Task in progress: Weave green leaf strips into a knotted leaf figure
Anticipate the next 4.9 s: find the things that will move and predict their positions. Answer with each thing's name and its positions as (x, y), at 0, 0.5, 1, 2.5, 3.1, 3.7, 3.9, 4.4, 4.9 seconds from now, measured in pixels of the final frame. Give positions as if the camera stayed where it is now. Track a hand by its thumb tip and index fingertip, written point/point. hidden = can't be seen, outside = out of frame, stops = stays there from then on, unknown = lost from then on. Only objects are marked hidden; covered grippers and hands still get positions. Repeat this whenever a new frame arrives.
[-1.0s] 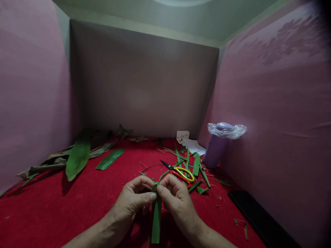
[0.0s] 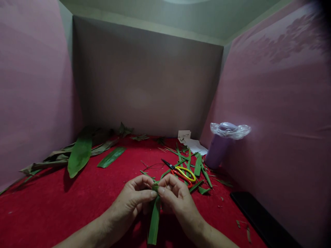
knotted green leaf strips: (156, 205) (154, 204) (155, 204) (159, 205) (160, 200) (159, 185) (160, 182) (157, 185) (156, 191)
left hand: (158, 194)/(154, 188) (155, 192)/(152, 186) (156, 191)/(151, 187) (159, 194)/(155, 190) (154, 186)/(155, 187) (157, 193)/(160, 186) (156, 192)/(164, 188) (160, 189)/(156, 184) (157, 189)/(153, 185)
right hand: (157, 186)/(161, 190) (157, 189)/(159, 189) (156, 188)/(159, 192) (157, 186)/(161, 195) (164, 181)/(164, 189) (162, 187)/(160, 191) (162, 186)/(159, 190) (161, 186)/(158, 189) (159, 187)/(158, 191)

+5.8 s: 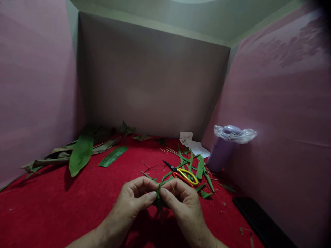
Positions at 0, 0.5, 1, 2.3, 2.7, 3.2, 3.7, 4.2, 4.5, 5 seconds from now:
knotted green leaf strips: (159, 197) (159, 199) (158, 198) (158, 206) (158, 207) (156, 206) (156, 204) (155, 205) stops
right hand: (160, 189)/(162, 195) (161, 189)/(164, 195) (159, 187)/(163, 194) (161, 186)/(165, 192) (161, 188)/(164, 194) (164, 185)/(164, 188) (162, 189)/(163, 195) stops

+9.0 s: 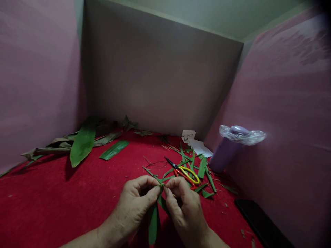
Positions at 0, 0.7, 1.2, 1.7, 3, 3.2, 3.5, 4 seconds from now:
left hand: (164, 187)/(161, 193) (163, 186)/(161, 191) (164, 187)/(162, 191) (166, 188)/(163, 193) (161, 184)/(156, 188) (164, 186)/(157, 190) stops
right hand: (167, 189)/(167, 192) (167, 190)/(163, 193) (167, 191)/(163, 193) (169, 192)/(164, 194) (171, 195)/(164, 185) (175, 186)/(168, 186) (172, 189)/(167, 193) (169, 194)/(162, 196)

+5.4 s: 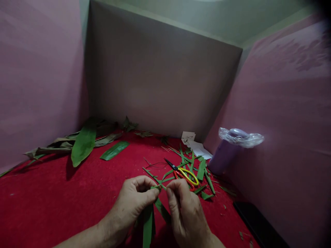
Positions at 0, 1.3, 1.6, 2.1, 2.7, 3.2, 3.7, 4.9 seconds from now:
right hand: (172, 191)/(167, 196) (167, 194)/(162, 194) (167, 194)/(163, 196) (165, 198)/(160, 201) (165, 204)/(157, 195) (171, 198)/(166, 203) (168, 195)/(168, 207) (170, 198)/(170, 208)

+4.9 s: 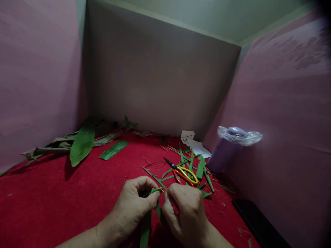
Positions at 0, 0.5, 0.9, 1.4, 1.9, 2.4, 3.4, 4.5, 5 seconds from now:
knotted green leaf strips: (151, 210) (150, 211) (150, 211) (150, 207) (150, 206) (149, 208) (151, 204) (146, 183) (148, 180)
left hand: (161, 193)/(159, 195) (162, 194)/(159, 196) (163, 194)/(159, 195) (164, 190)/(158, 191) (161, 191)/(157, 192) (159, 194)/(156, 196) (160, 188)/(156, 190) (148, 166)/(142, 169) (150, 166)/(144, 168)
right hand: (168, 196)/(169, 207) (168, 198)/(168, 208) (168, 196)/(168, 208) (170, 195)/(170, 207) (165, 187)/(161, 187) (162, 191)/(159, 192) (163, 183)/(162, 188) unknown

